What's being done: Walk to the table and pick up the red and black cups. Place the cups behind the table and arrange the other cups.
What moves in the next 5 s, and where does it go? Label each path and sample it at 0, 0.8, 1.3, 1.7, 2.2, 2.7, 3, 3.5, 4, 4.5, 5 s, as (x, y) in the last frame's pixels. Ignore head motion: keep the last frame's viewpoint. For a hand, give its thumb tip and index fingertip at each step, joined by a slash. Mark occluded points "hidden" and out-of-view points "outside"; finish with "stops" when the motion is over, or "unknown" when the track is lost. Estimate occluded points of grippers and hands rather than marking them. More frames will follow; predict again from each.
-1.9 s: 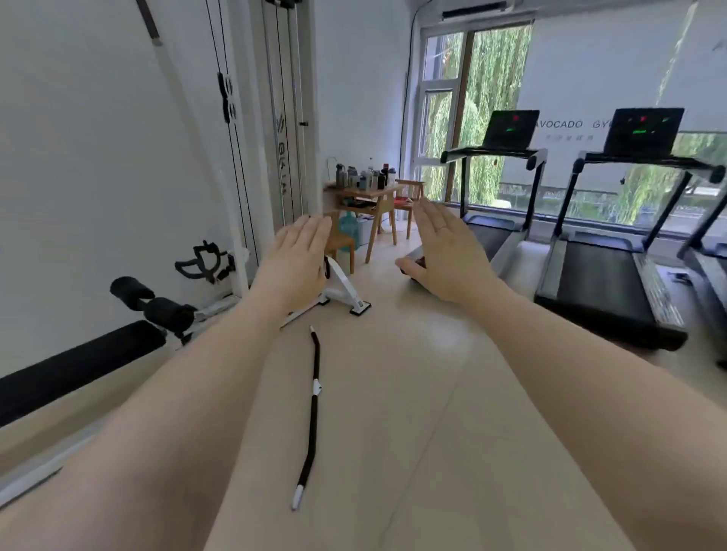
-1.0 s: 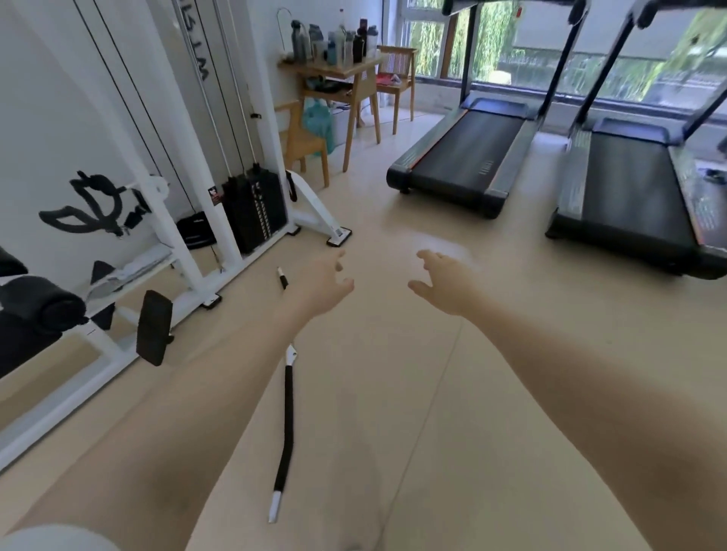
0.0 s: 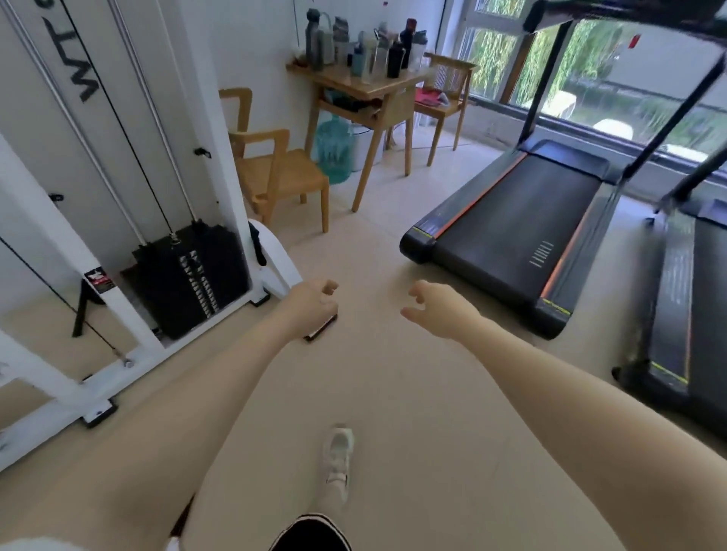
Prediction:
red thermos: (410, 34) (410, 34) (410, 34) (410, 34) (410, 34) (410, 34) (410, 34) (413, 33) outside outside outside
tall black shaker: hidden (405, 46) (405, 46) (405, 46) (405, 46) (405, 46) (405, 46) (407, 47) (412, 0) outside outside
left hand: (333, 300)/(337, 283) (392, 113)/(393, 115) (396, 83)/(397, 85) (416, 54)/(418, 55) (443, 26)/(445, 26) (422, 15)/(419, 11) (421, 25)/(413, 24) (416, 38)/(409, 30) outside outside outside
right hand: (400, 309)/(412, 293) (420, 124)/(423, 131) (412, 92)/(415, 97) (428, 75)/(430, 81) (447, 51)/(449, 56) (429, 19)/(429, 24) (417, 26)/(418, 24) (412, 28)/(410, 24) outside outside outside

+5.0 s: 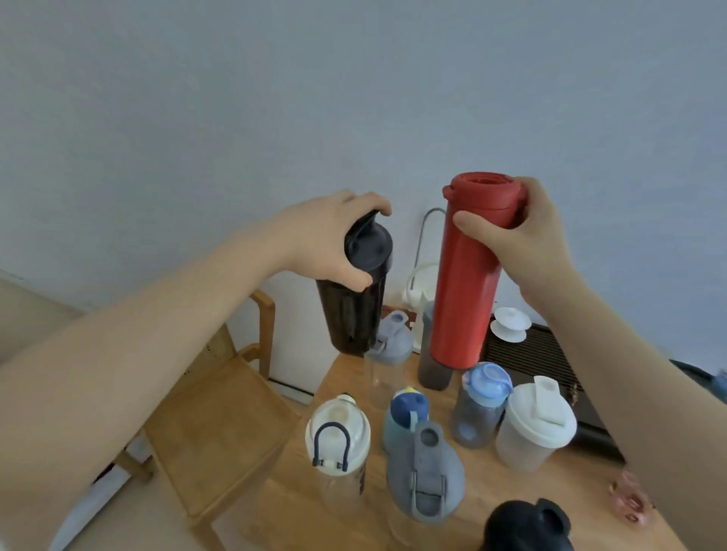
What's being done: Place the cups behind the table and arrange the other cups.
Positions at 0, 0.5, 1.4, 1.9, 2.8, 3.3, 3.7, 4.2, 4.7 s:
red thermos: (469, 273) (398, 232) (388, 227) (381, 284) (383, 301) (384, 303) (394, 304) (402, 300) (402, 300)
tall black shaker: (356, 290) (339, 342) (341, 343) stops
dark gray shaker: (433, 358) (433, 358) (433, 358) (433, 358) (433, 358) (433, 358) (433, 358) (447, 325) (450, 330)
left hand: (371, 282)/(391, 211) (344, 333)/(366, 289) (364, 261)/(369, 230) (370, 281)/(374, 252) (372, 276)/(376, 249) (364, 292)/(363, 253) (365, 294)/(370, 269) (365, 292)/(360, 273) (344, 344)/(365, 293)
right hand: (454, 217)/(488, 186) (401, 194)/(429, 179) (388, 199)/(411, 183) (371, 283)/(392, 268) (384, 298)/(395, 277) (387, 304)/(400, 285) (395, 303)/(407, 280) (421, 292)/(454, 265) (428, 313)/(459, 282)

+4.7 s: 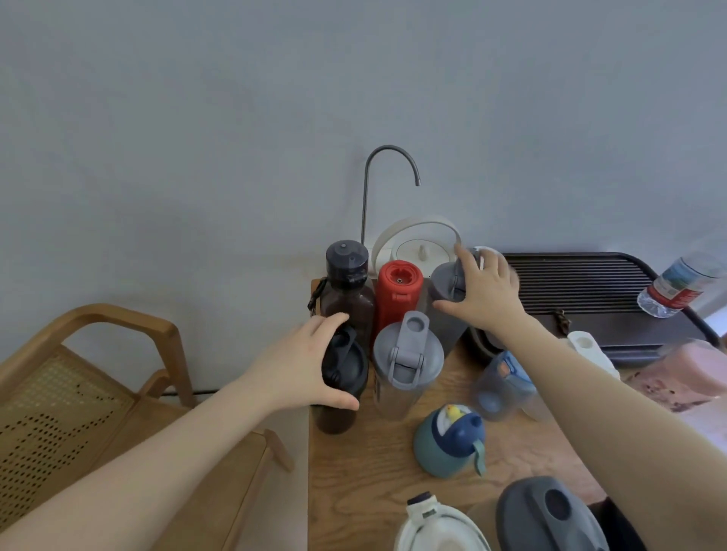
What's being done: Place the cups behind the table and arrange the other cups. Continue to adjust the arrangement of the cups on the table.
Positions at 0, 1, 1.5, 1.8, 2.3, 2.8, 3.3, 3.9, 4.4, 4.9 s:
tall black shaker: (341, 381) (345, 363) (330, 354) stops
clear bottle with white lid and navy loop: (441, 531) (441, 531) (441, 531) (441, 531) outside outside (369, 510) (368, 534) (372, 531) outside
clear shaker with gray lid and red print: (545, 519) (545, 519) (545, 519) (532, 543) outside outside outside outside outside outside
teal kids bottle with navy lid: (449, 441) (449, 441) (449, 441) (449, 441) (449, 441) (449, 441) (452, 447) (478, 445) (536, 457) (557, 467)
left hand: (362, 401)/(352, 307) (353, 388)/(348, 297) (429, 432)/(431, 377) (554, 528)/(544, 446) outside/(457, 507) outside/(391, 517) (400, 548)/(379, 465) outside/(386, 472) outside/(398, 463) outside/(494, 532)
right hand: (435, 301)/(456, 247) (394, 393)/(382, 324) (516, 404)/(514, 367) outside/(536, 454) outside/(614, 488) outside/(473, 498) (462, 474)/(474, 421) (483, 459)/(499, 427) (556, 464)/(554, 433) (518, 388)/(533, 344)

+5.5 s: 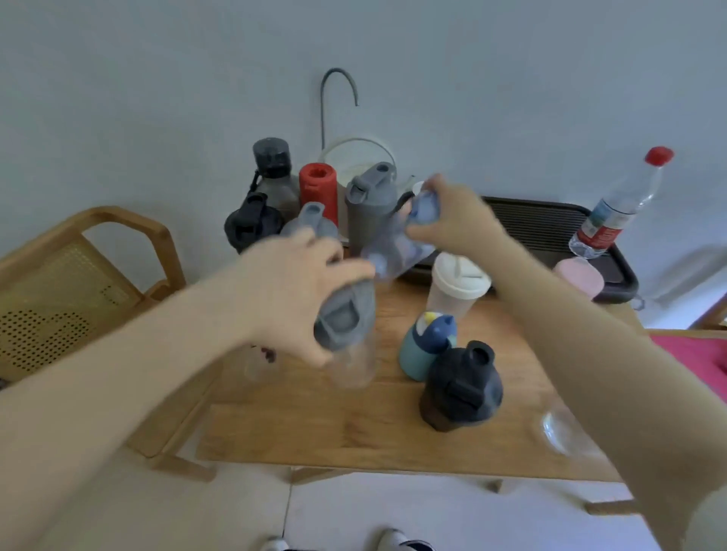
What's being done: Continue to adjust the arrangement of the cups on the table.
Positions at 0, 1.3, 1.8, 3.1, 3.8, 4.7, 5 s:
clear bottle with white lid and navy loop: (261, 359) (261, 359) (261, 359) (211, 332) (362, 259) (307, 251) (307, 251)
clear shaker with gray lid and red print: (348, 329) (533, 356) (530, 353) (535, 347) stops
clear shaker with gray lid: (571, 429) (646, 420) (651, 443) (311, 362) (378, 320) (215, 292) (223, 292)
translucent blue bottle: (402, 236) (592, 347) stops
left hand: (343, 355)/(380, 262) (573, 379)/(589, 292) (554, 383)/(559, 293) (237, 338)/(252, 266) (385, 257)/(385, 208) (204, 293)/(207, 235) (222, 320)/(229, 235)
right hand: (406, 222)/(423, 197) (602, 370)/(650, 358) (610, 447)/(640, 360) (303, 357)/(325, 300) (367, 321)/(376, 271) (198, 299)/(213, 227) (248, 253)/(278, 221)

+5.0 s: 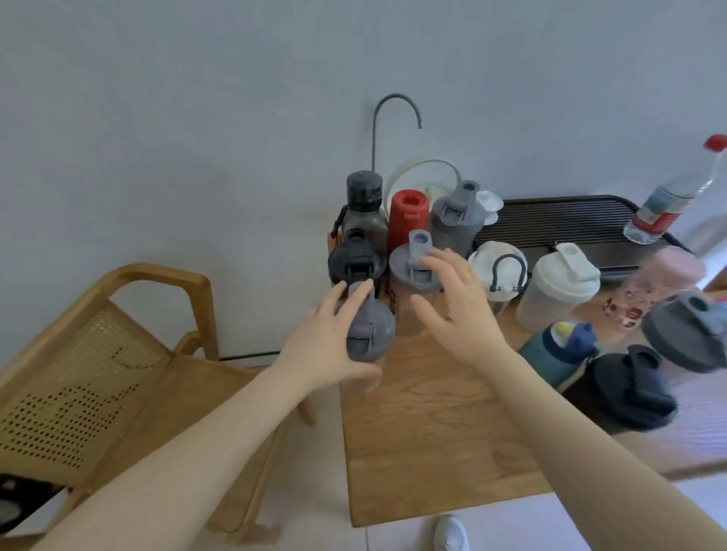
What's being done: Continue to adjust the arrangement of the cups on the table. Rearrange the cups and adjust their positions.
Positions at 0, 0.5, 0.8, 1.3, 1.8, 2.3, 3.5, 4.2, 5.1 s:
clear bottle with white lid and navy loop: (498, 278) (480, 284) (475, 290) (463, 266) (473, 255) stops
clear shaker with gray lid and red print: (684, 339) (684, 339) (684, 339) (684, 339) (684, 339) (673, 335) (595, 272) (481, 322) (498, 311)
clear shaker with gray lid: (367, 337) (370, 334) (373, 330) (376, 328) (353, 314) (353, 314) (353, 314) (353, 314) (373, 331)
frosted shaker with white lid: (558, 286) (558, 286) (558, 286) (558, 286) (548, 286) (558, 287) (518, 302) (437, 338) (415, 337)
left hand: (385, 369)/(373, 276) (392, 346)/(386, 271) (395, 340)/(389, 268) (398, 336)/(388, 265) (486, 299)/(487, 257) (613, 289)/(582, 225) (529, 339)/(540, 253) (429, 345)/(431, 275) (385, 352)/(387, 272)
right hand: (409, 293)/(422, 254) (482, 265)/(509, 232) (463, 273)/(484, 229) (451, 261)/(481, 228) (539, 273)/(565, 232) (669, 314)/(688, 290) (597, 278)/(607, 190) (460, 321)/(494, 260) (438, 388)/(429, 324)

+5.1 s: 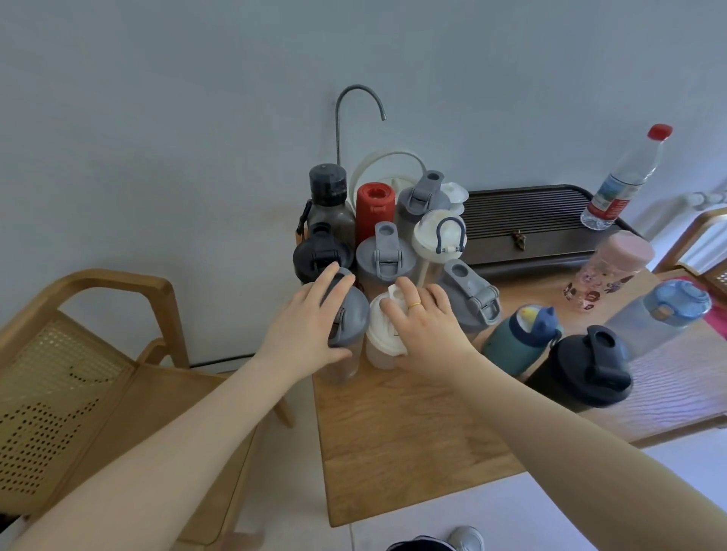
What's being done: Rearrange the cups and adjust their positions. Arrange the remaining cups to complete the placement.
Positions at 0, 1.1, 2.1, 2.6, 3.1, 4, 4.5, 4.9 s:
clear shaker with gray lid and red print: (466, 300) (465, 314) (465, 316) (450, 322) (411, 325) (413, 314) stops
clear shaker with gray lid: (343, 327) (333, 315) (333, 315) (333, 315) (333, 315) (342, 325) (350, 322) (353, 314)
frosted shaker with white lid: (386, 331) (414, 345) (458, 404) (466, 399) (448, 343) (462, 331) stops
left hand: (356, 347)/(354, 266) (414, 371)/(427, 302) (457, 329)/(432, 291) (467, 334)/(447, 272) (426, 335)/(411, 282) (345, 351)/(354, 269) (378, 335)/(352, 259) (518, 337)/(503, 294)
right hand: (411, 380)/(399, 317) (469, 279)/(488, 271) (479, 418)/(451, 361) (495, 427)/(471, 341) (461, 361)/(453, 290) (371, 235)/(393, 224) (390, 230)/(392, 199) (561, 357)/(554, 301)

